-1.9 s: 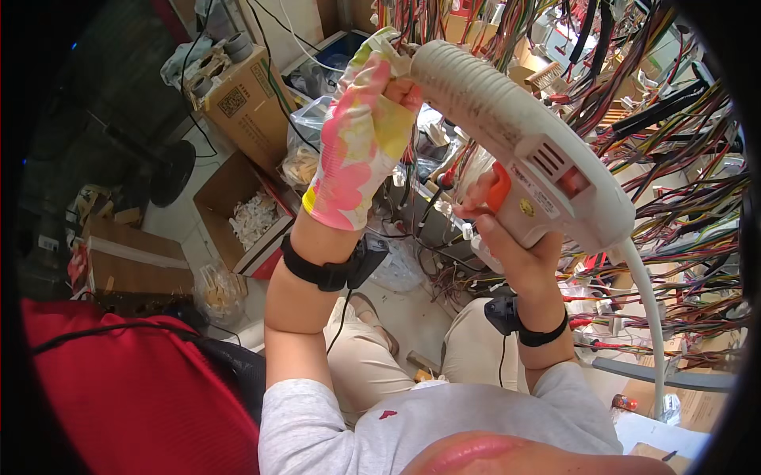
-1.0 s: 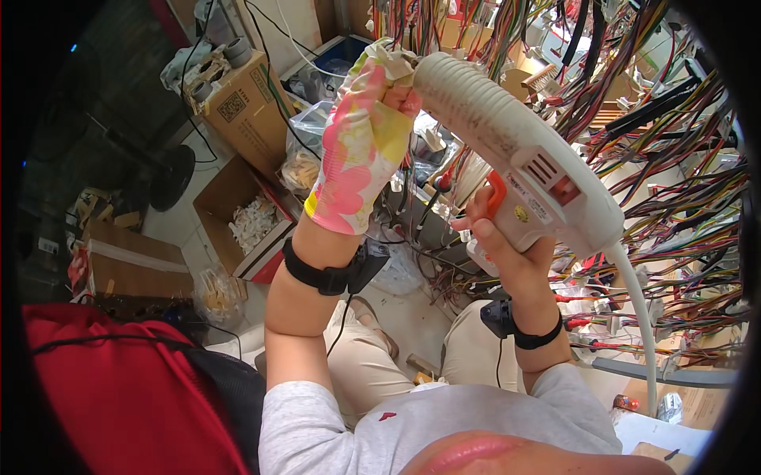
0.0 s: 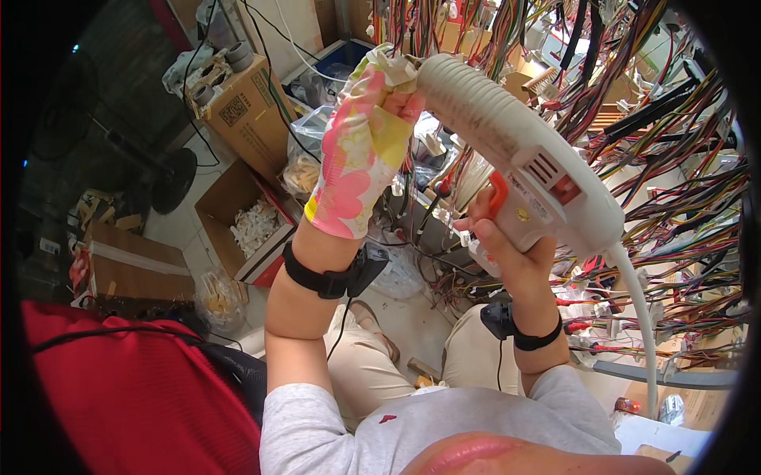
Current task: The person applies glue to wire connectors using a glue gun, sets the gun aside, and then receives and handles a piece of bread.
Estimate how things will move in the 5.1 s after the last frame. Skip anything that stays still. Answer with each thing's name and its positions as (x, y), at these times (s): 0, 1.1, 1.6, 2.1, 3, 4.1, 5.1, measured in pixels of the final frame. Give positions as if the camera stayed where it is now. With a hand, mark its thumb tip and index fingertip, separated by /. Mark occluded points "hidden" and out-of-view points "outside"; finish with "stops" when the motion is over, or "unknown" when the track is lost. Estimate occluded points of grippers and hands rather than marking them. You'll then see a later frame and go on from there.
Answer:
white hot glue gun: (527, 158) (511, 155) (515, 155) (518, 152) (524, 152) (523, 157) (527, 165)
white multi-pin wire connector: (402, 71) (377, 75) (378, 76) (378, 74) (383, 72) (384, 72) (388, 67)
left hand: (369, 72)/(394, 64) (347, 58)/(381, 56) (354, 60)/(397, 61) (346, 57)/(368, 58) (351, 59)/(389, 59) (352, 53)/(385, 66) (351, 71)/(389, 58)

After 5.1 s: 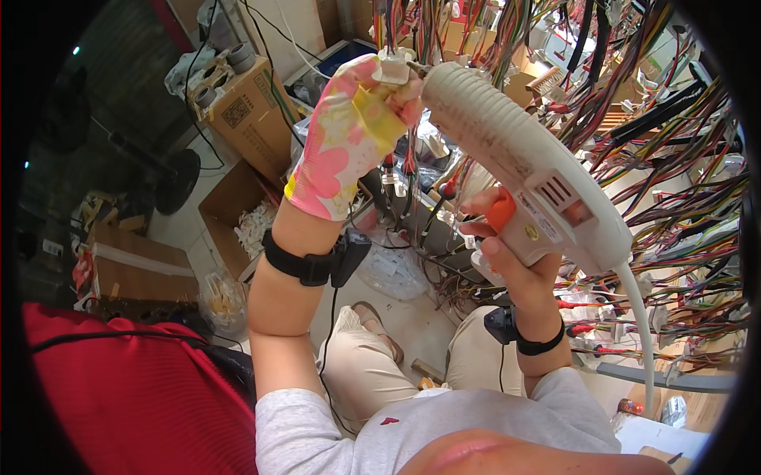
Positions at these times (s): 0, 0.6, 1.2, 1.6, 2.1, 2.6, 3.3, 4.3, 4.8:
white hot glue gun: (533, 169) (527, 150) (521, 150) (528, 151) (533, 149) (520, 157) (523, 160) (532, 158) (538, 175)
white multi-pin wire connector: (391, 69) (392, 59) (389, 58) (394, 59) (395, 60) (390, 59) (394, 59) (402, 65) (402, 54)
left hand: (353, 74)/(392, 60) (383, 75)/(379, 46) (391, 76)/(379, 45) (391, 79)/(379, 43) (391, 77)/(379, 44) (394, 79)/(381, 49) (400, 79)/(381, 46) (369, 81)/(384, 53) (377, 82)/(383, 51)
right hand: (488, 238)/(500, 181) (482, 220)/(495, 163) (479, 220)/(490, 168) (481, 217)/(494, 170) (487, 219)/(501, 170) (479, 223)/(491, 173) (481, 226)/(492, 178) (487, 228)/(498, 177) (493, 242)/(505, 185)

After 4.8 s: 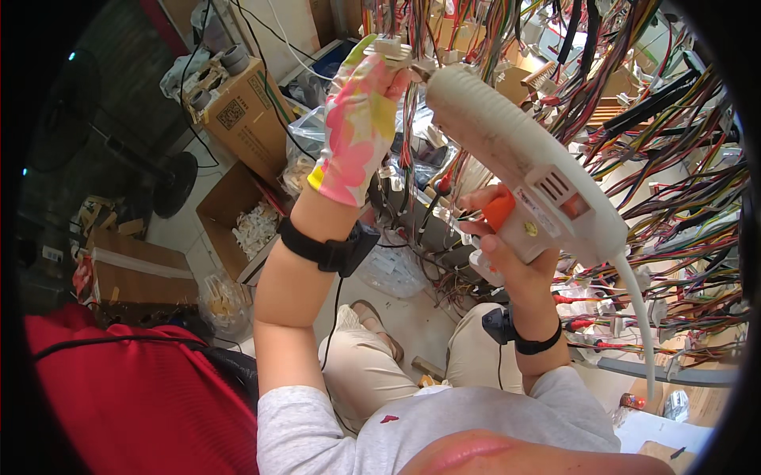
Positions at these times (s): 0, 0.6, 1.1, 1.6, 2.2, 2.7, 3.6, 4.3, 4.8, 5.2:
white hot glue gun: (531, 169) (542, 215) (531, 220) (510, 235) (488, 242) (481, 248) (482, 248) (480, 253) (486, 245) (492, 242)
white multi-pin wire connector: (390, 51) (435, 82) stops
white multi-pin wire connector: hidden hidden (352, 105) (362, 160) (388, 178) stops
left hand: (367, 80)/(373, 49) (359, 117)/(359, 110) (337, 91)/(343, 84) (346, 177)/(346, 152) (387, 202)/(378, 172) (391, 205)/(380, 173) (388, 208)/(374, 175) (389, 206)/(376, 173) (385, 206)/(373, 171) (382, 207)/(369, 175)
right hand: (487, 238)/(498, 180) (496, 277)/(510, 217) (489, 282)/(503, 225) (477, 299)/(481, 244) (463, 292)/(463, 254) (459, 295)/(458, 260) (458, 295)/(457, 266) (460, 297)/(459, 274) (463, 292)/(465, 264) (463, 289)/(467, 261)

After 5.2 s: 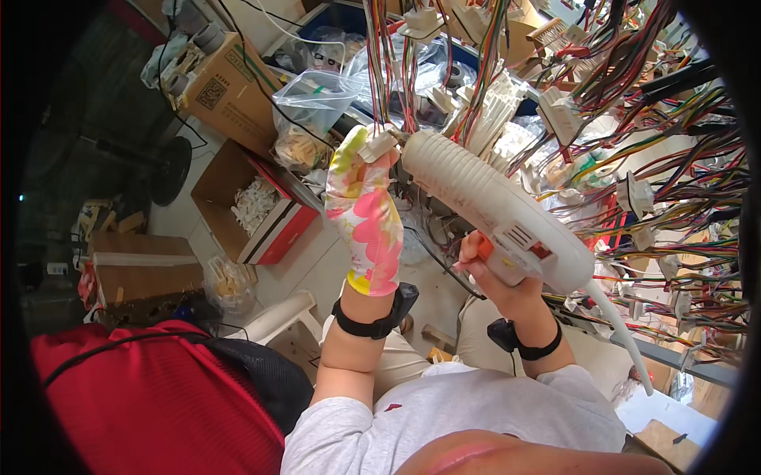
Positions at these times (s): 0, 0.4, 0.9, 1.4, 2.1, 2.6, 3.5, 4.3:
white hot glue gun: (503, 214) (503, 213) (501, 215) (494, 221) (504, 214) (504, 209) (497, 208) (495, 197)
white multi-pin wire connector: (377, 146) (377, 146) (376, 145) (379, 141) (377, 146) (380, 145) (374, 133) (364, 135)
left hand: (372, 178)/(356, 142) (372, 179)/(357, 143) (376, 171)/(357, 137) (382, 172)/(361, 140) (376, 172)/(360, 139) (380, 174)/(360, 136) (350, 130)/(384, 109) (353, 130)/(378, 110)
right hand: (471, 267)/(475, 237) (471, 267)/(475, 234) (473, 268)/(476, 235) (471, 272)/(472, 241) (474, 265)/(476, 234) (473, 264)/(477, 231) (472, 265)/(473, 219) (466, 254)/(467, 214)

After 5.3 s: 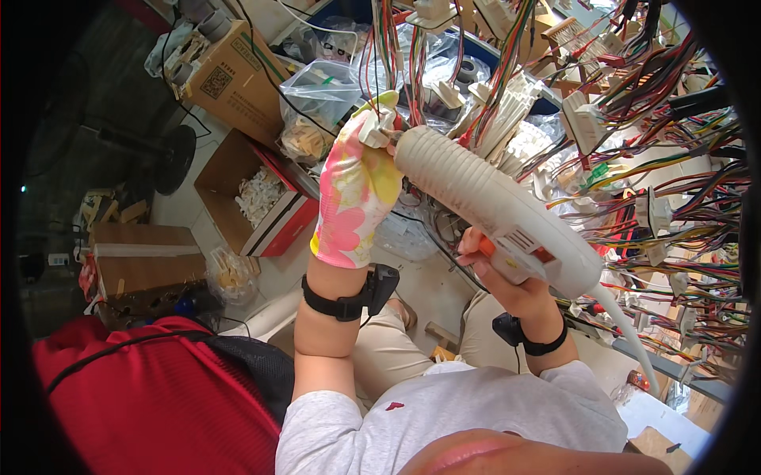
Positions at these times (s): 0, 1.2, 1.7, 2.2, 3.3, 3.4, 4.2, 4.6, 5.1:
white hot glue gun: (503, 214) (515, 202) (504, 217) (514, 200) (516, 202) (516, 200) (535, 222) stops
white multi-pin wire connector: (377, 128) (382, 129) (381, 128) (383, 130) (380, 109) (385, 106) (366, 51) stops
left hand: (376, 124)/(389, 102) (344, 131)/(393, 107) (363, 127)/(387, 105) (347, 130)/(396, 107) (372, 127)/(369, 105) (375, 124)/(373, 104) (384, 123)/(389, 123) (390, 120)/(397, 117) (407, 116)/(392, 108)
right hand: (479, 264)/(480, 221) (482, 255)/(488, 215) (478, 271)/(479, 232) (482, 255)/(485, 215) (483, 262)/(491, 207) (484, 260)/(489, 207) (499, 276)/(511, 217) stops

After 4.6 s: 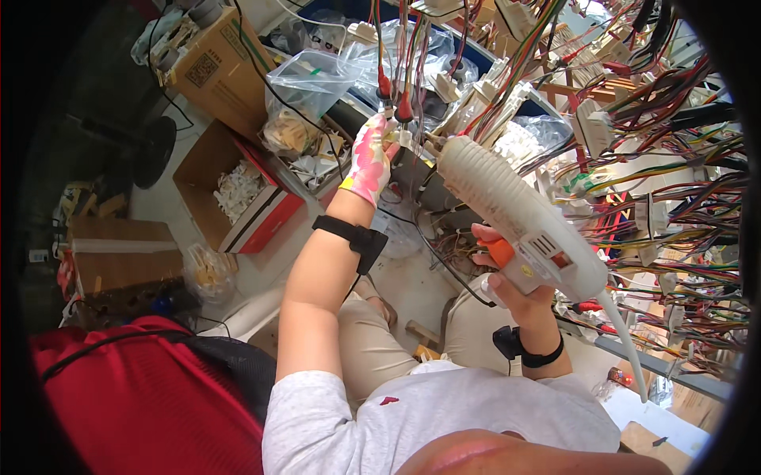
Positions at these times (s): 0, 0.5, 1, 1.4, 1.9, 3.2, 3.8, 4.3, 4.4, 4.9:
white hot glue gun: (527, 222) (522, 225) (518, 224) (515, 223) (517, 226) (426, 155) (433, 164) (446, 181) (464, 200) (483, 261)
small white wire connector: (388, 121) (389, 113) (386, 122) (382, 136) (383, 144) (392, 203) (398, 213) (394, 217) (390, 203) (398, 186)
left hand: (377, 116)/(384, 113) (394, 112)/(379, 104) (379, 119)/(373, 115) (364, 131)/(372, 120) (394, 149)/(386, 137) (374, 182)/(385, 163) (388, 208)/(406, 182) (388, 228)/(389, 199) (390, 219)/(388, 191) (403, 199)/(400, 182)
right hand: (494, 275)/(506, 216) (491, 278)/(502, 220) (489, 277)/(501, 220) (487, 278)/(500, 221) (488, 281)/(499, 227) (407, 219)/(413, 178) (407, 226)/(422, 165) (419, 253)/(432, 190) (434, 268)/(450, 205) (462, 305)/(466, 262)

